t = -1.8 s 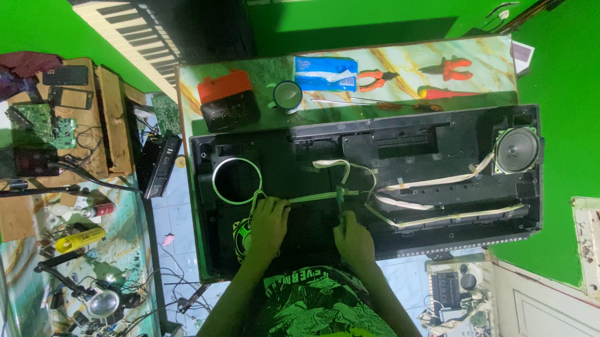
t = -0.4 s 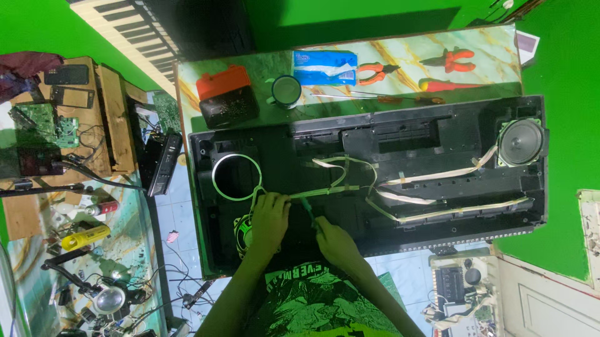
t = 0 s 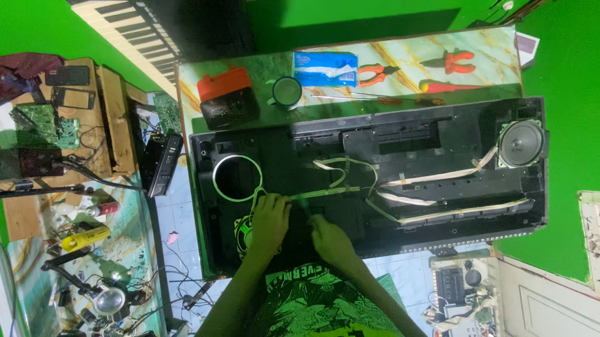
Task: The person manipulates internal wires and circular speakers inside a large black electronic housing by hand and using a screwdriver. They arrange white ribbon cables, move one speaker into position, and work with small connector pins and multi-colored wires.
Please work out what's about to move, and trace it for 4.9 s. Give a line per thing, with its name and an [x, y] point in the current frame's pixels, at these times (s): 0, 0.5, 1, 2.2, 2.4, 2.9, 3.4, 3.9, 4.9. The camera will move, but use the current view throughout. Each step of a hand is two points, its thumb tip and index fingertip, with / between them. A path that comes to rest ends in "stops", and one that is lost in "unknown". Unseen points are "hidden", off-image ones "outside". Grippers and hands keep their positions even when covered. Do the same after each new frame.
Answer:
small teal brush: [307, 212] [305, 209] [292, 214] [297, 225] [301, 202] [303, 200] [305, 203] [299, 210] [302, 219]
left hand: [289, 206]/[287, 199] [286, 208]/[285, 200] [278, 213]/[277, 206] [274, 214]/[271, 208] [273, 213]/[271, 208] [272, 212]/[271, 207] [274, 210]/[272, 205] [274, 210]/[271, 205] [276, 223]/[275, 216]
right hand: [315, 230]/[312, 220] [312, 234]/[313, 219] [302, 233]/[298, 221] [312, 238]/[305, 231] [316, 219]/[313, 211] [317, 218]/[314, 210] [320, 223]/[314, 215] [314, 227]/[309, 218] [319, 231]/[313, 220]

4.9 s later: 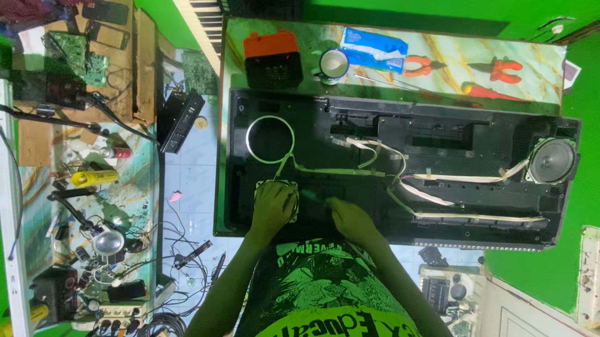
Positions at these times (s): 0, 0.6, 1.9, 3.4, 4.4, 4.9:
small teal brush: [317, 198] [319, 189] [320, 210] [315, 223] [302, 230] [298, 229]
left hand: [294, 196]/[294, 188] [296, 201]/[296, 196] [302, 206]/[301, 201] [301, 229]/[302, 222] [282, 232]/[282, 225] [275, 232]/[275, 225]
right hand: [332, 213]/[327, 201] [334, 203]/[332, 194] [334, 214]/[330, 208] [332, 236]/[329, 226] [319, 235]/[317, 229] [317, 238]/[313, 231]

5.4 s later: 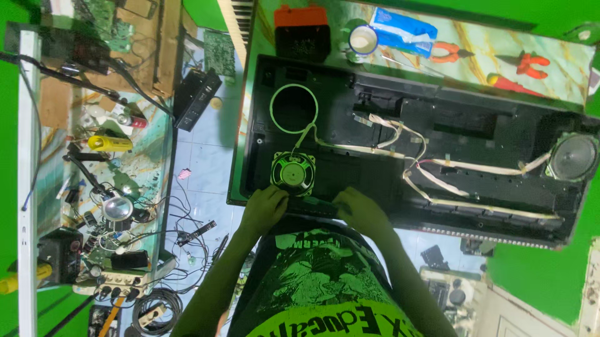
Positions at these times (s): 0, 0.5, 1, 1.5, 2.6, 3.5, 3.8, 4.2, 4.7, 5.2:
small teal brush: [324, 203] [331, 200] [325, 205] [306, 202] [271, 189] [274, 153] [277, 159] [276, 158] [278, 162] [281, 157]
left hand: [286, 201]/[285, 195] [286, 198]/[286, 194] [280, 194]/[281, 188] [261, 189]/[261, 183] [248, 174]/[249, 168] [253, 150]/[253, 142] [252, 144]/[252, 135] [258, 144]/[259, 135] [262, 142]/[262, 132] [264, 137]/[264, 126]
right hand: [340, 211]/[337, 203] [344, 206]/[342, 197] [342, 214]/[341, 205] [320, 209]/[319, 203] [290, 199]/[287, 189] [290, 162]/[290, 155] [294, 172]/[296, 161] [290, 166]/[292, 158] [292, 172]/[294, 162] [289, 169]/[291, 158]

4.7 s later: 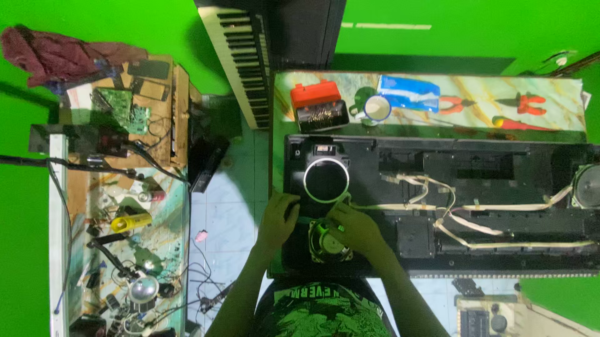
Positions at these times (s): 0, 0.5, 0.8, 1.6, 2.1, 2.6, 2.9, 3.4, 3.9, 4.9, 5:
small teal brush: [314, 221] [316, 216] [314, 203] [315, 190] [315, 187] [314, 186] [315, 192] [317, 200] [316, 195] [318, 196] [319, 199]
left hand: [298, 206]/[296, 196] [300, 201]/[298, 191] [293, 195]/[295, 187] [290, 192]/[289, 182] [293, 192]/[291, 182] [298, 197]/[293, 185] [298, 195]/[297, 188] [294, 196]/[291, 183] [289, 192]/[289, 181] stops
right hand: [329, 229]/[329, 219] [326, 227]/[326, 215] [329, 215]/[330, 200] [334, 200]/[331, 191] [336, 195]/[332, 182] [335, 188]/[333, 182] [338, 197]/[333, 190] [340, 200]/[334, 191] [346, 197]/[334, 189] stops

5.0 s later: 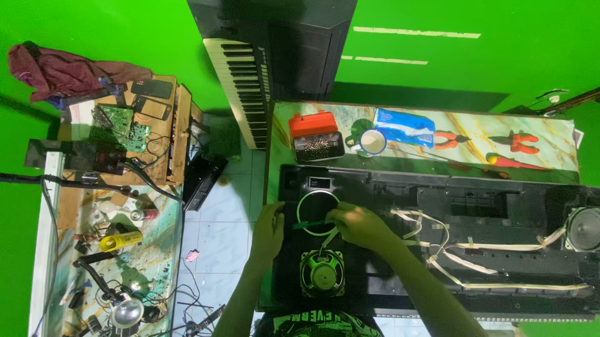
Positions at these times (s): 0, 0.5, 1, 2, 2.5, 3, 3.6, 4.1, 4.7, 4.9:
small teal brush: [311, 224] [308, 208] [309, 206] [307, 224] [311, 237] [312, 235] [310, 229] [312, 232] [321, 239] [315, 234]
right hand: [338, 227]/[329, 219] [334, 217]/[329, 210] [333, 215]/[330, 207] [333, 229]/[327, 219] [333, 233]/[326, 227] [335, 234]/[329, 226] [336, 232]/[329, 223] [337, 231]/[331, 224] [338, 235]/[334, 227] [336, 229]/[330, 222]

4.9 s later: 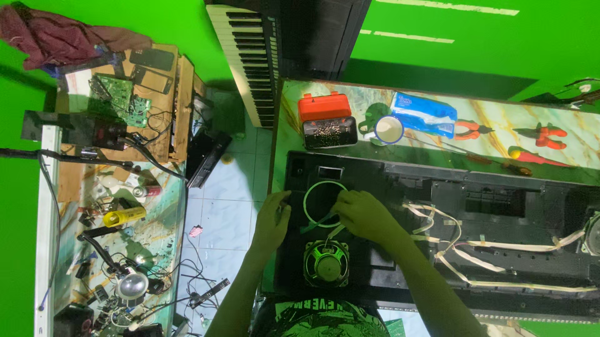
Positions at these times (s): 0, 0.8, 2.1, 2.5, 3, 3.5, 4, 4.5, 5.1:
small teal brush: [319, 223] [322, 221] [314, 191] [315, 210] [314, 214] [316, 204] [316, 198] [320, 191] [315, 200]
left hand: [289, 208]/[289, 191] [289, 206]/[289, 191] [286, 204]/[286, 189] [287, 205]/[288, 190] [289, 205]/[289, 190] [293, 203]/[291, 187] [296, 196]/[296, 183] stops
right hand: [341, 219]/[335, 212] [343, 218]/[340, 210] [343, 205]/[338, 190] [340, 215]/[333, 209] [339, 218]/[335, 212] [339, 213]/[336, 205] [337, 212]/[335, 204] [343, 209]/[339, 199] [336, 219]/[334, 207]

